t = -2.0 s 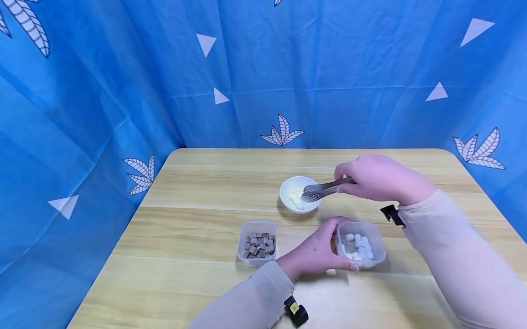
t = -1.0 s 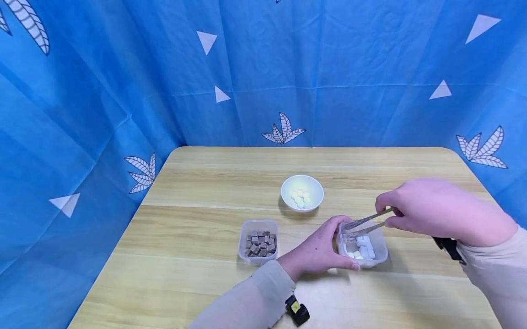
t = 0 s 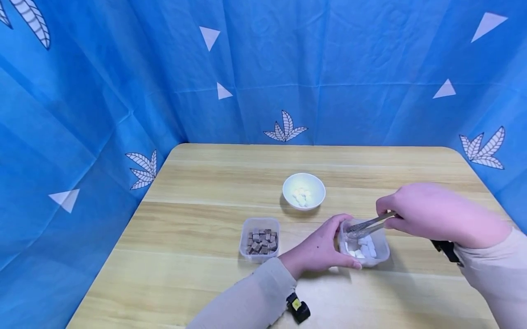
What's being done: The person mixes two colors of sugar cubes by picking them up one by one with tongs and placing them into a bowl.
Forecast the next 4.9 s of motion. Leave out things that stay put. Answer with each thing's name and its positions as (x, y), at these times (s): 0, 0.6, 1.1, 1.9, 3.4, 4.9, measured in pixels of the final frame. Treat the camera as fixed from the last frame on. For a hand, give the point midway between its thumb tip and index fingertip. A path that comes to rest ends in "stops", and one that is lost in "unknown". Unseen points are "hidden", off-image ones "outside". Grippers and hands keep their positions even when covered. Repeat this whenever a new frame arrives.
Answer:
metal tongs: (371, 226) (371, 200) (334, 182) (360, 192) (373, 229) (341, 189)
right hand: (383, 226) (384, 202) (344, 187) (368, 197) (382, 228) (350, 190)

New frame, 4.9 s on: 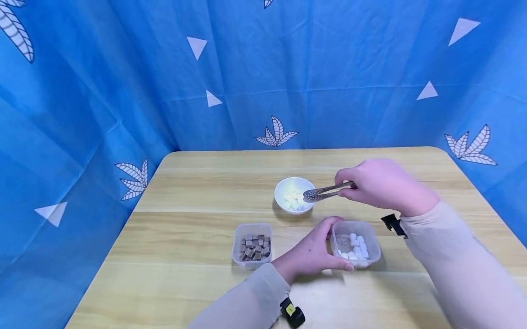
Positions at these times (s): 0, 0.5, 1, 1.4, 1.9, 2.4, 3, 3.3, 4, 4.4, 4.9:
metal tongs: (329, 191) (328, 192) (351, 189) (366, 200) (364, 230) (354, 222) (353, 223) (355, 221) (357, 219) (363, 202) (323, 184)
clear plastic tub of white sugar cubes: (356, 245) (355, 244) (351, 240) (348, 233) stops
white sugar cube: hidden hidden hidden hidden hidden hidden hidden hidden hidden (340, 206) (306, 190)
left hand: (347, 243) (347, 243) (343, 234) stops
right hand: (337, 192) (336, 193) (360, 192) (376, 201) (373, 228) (364, 221) (364, 223) (364, 221) (368, 219) (372, 204) (331, 185)

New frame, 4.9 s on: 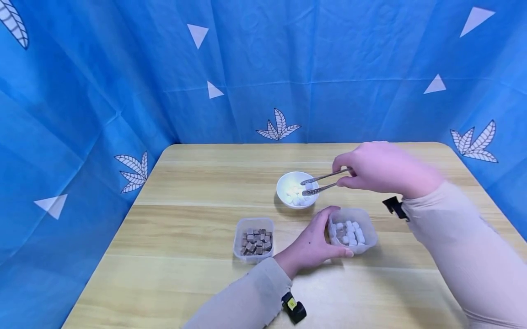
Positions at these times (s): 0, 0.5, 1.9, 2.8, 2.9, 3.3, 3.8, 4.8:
metal tongs: (327, 181) (325, 188) (358, 218) (373, 207) (374, 209) (360, 220) (369, 218) (321, 181)
right hand: (335, 182) (334, 188) (368, 217) (387, 209) (385, 211) (369, 221) (381, 218) (331, 182)

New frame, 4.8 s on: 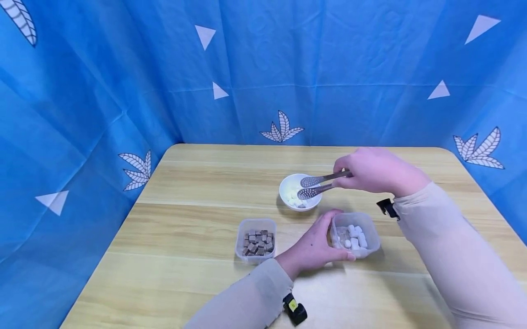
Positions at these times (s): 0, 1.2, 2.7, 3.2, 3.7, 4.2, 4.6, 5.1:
metal tongs: (324, 183) (371, 224) (362, 223) (372, 203) (342, 191) (338, 193) (362, 199) (378, 216)
right hand: (335, 184) (384, 225) (370, 225) (386, 206) (352, 195) (347, 198) (372, 201) (391, 217)

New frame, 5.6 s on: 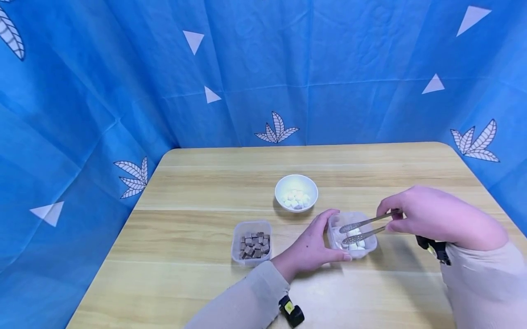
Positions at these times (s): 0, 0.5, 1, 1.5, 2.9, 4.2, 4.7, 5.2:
metal tongs: (368, 228) (362, 228) (360, 229) (365, 218) (354, 196) (357, 232) stops
right hand: (380, 227) (373, 227) (372, 228) (380, 219) (363, 200) (372, 230) (370, 235) (368, 234)

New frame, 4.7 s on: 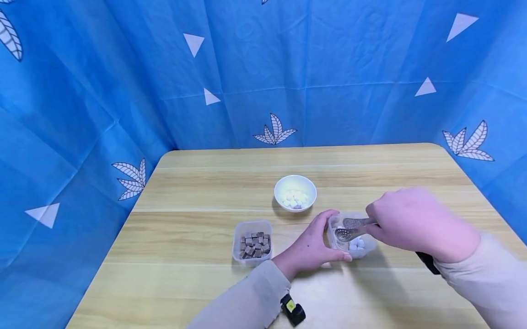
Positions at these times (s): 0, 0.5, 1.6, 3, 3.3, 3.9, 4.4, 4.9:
metal tongs: (357, 228) (354, 229) (361, 222) (354, 227) (361, 219) (339, 187) (323, 190) (339, 191)
right hand: (370, 231) (368, 231) (372, 223) (366, 229) (375, 218) (349, 190) (331, 192) (348, 195)

